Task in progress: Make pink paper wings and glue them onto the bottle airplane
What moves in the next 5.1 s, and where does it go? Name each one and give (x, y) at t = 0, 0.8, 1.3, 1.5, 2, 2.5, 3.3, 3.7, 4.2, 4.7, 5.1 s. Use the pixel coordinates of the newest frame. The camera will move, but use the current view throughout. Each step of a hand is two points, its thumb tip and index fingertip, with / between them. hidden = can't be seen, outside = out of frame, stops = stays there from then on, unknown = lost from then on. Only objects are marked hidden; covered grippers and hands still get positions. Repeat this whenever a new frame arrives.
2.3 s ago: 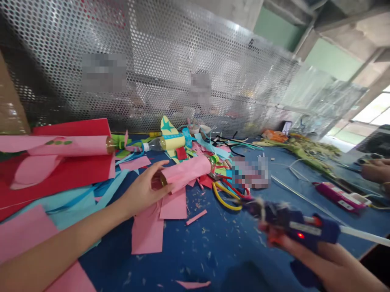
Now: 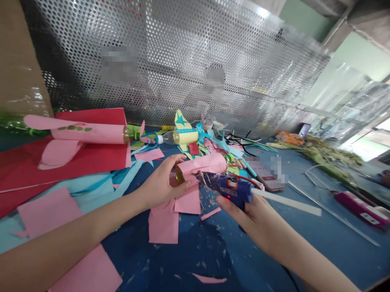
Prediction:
blue hot glue gun: (232, 188) (235, 186) (240, 184) (240, 184) (236, 183) (232, 188) (237, 187) (245, 181) (295, 206) (327, 222) (318, 216)
right hand: (218, 196)/(212, 196) (222, 194)/(218, 196) (227, 192)/(225, 198) (225, 192)/(226, 199) (223, 192)/(218, 195) (220, 195)/(214, 194) (224, 193)/(218, 193) (230, 189)/(229, 200) unknown

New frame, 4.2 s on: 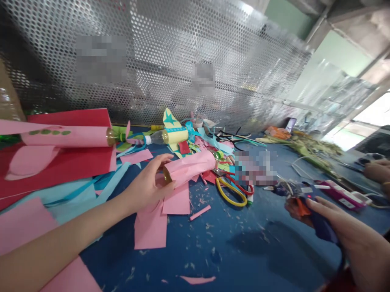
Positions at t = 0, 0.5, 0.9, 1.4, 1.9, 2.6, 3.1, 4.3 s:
blue hot glue gun: (275, 198) (310, 212) (302, 210) stops
left hand: (175, 182)/(173, 160) (175, 178)/(173, 158) (177, 181)/(173, 159) (176, 182)/(173, 160) (176, 182)/(173, 161) (177, 182)/(174, 160) (177, 176)/(174, 160) (175, 173)/(175, 159)

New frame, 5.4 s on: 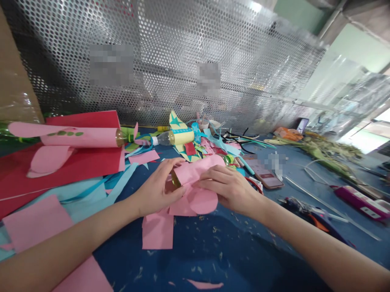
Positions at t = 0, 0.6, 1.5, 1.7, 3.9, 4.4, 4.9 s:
bottle airplane wrapped in plain pink paper: (199, 170) (204, 175) (202, 169) (202, 169) (166, 174) (170, 180) (184, 176)
rounded pink paper wing: hidden hidden hidden hidden (201, 169) (203, 171) (229, 190)
left hand: (184, 186)/(186, 162) (192, 205)/(188, 162) (185, 163)/(184, 159) (192, 178)/(189, 158) (151, 186)/(160, 164) (154, 192)/(161, 177) (178, 183)/(185, 163)
right hand: (209, 185)/(197, 188) (222, 195)/(218, 196) (224, 189)/(214, 185) (220, 201)/(209, 184) (199, 163)/(200, 158) (198, 157)/(199, 153) (235, 177)/(228, 172)

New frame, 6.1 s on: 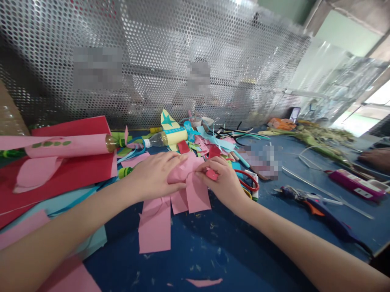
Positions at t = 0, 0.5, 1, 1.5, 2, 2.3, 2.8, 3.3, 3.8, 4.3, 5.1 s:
bottle airplane wrapped in plain pink paper: (177, 170) (178, 169) (187, 163) stops
rounded pink paper wing: (198, 193) (199, 190) (201, 177) (197, 203) (191, 209) (194, 199) (200, 190) (202, 187) (198, 181) (201, 179) (203, 179)
left hand: (187, 184)/(187, 158) (187, 186)/(185, 158) (191, 174)/(193, 159) (195, 178)/(197, 165) (198, 183)/(198, 180) (203, 183)/(201, 176) (201, 181)/(207, 161) (201, 182)/(205, 178) (197, 172)/(198, 173) (202, 175)/(206, 173) (198, 167)/(199, 169)
right hand: (199, 172)/(198, 175) (208, 169)/(211, 172) (215, 164)/(215, 165) (202, 186)/(208, 188) (215, 171)/(212, 183) (207, 179)/(207, 177) (214, 173)/(215, 180) (211, 178)/(211, 185) (213, 179)/(215, 177) (214, 181)/(211, 177) (219, 174)/(220, 175)

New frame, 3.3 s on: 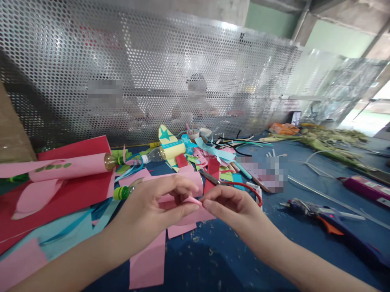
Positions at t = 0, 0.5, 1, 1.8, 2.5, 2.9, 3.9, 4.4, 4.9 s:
rounded pink paper wing: (193, 212) (190, 205) (192, 202) (194, 202) (195, 206) (191, 202) (193, 201) (193, 199) (194, 197)
left hand: (193, 205)/(196, 200) (188, 194)/(189, 196) (192, 198)/(196, 196) (188, 189)/(189, 191) (185, 203)/(194, 197) (186, 190)/(189, 193) (184, 190)/(189, 191) (185, 187)/(192, 187) (186, 191)/(191, 189)
right hand: (201, 202)/(203, 208) (206, 201)/(207, 198) (207, 203)/(203, 199) (210, 196)/(212, 197) (210, 194)/(212, 194) (206, 200)/(203, 197) (211, 195)/(206, 193) stops

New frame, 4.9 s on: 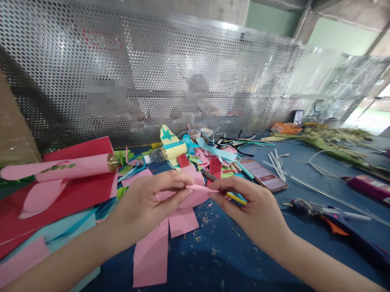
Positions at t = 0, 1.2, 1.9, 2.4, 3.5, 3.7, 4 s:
rounded pink paper wing: (196, 196) (193, 208) (191, 208) (192, 204) (193, 199) (194, 199) (196, 210)
left hand: (188, 190)/(193, 189) (188, 189)/(192, 173) (187, 188)/(195, 180) (188, 188)/(192, 182) (186, 189)/(191, 193) (187, 189)/(190, 193) (191, 196)/(192, 200)
right hand: (215, 194)/(210, 193) (216, 181)/(214, 180) (209, 194)/(210, 193) (211, 194)/(208, 192) (210, 197)/(206, 194) (211, 194)/(207, 192) (212, 200)/(210, 201)

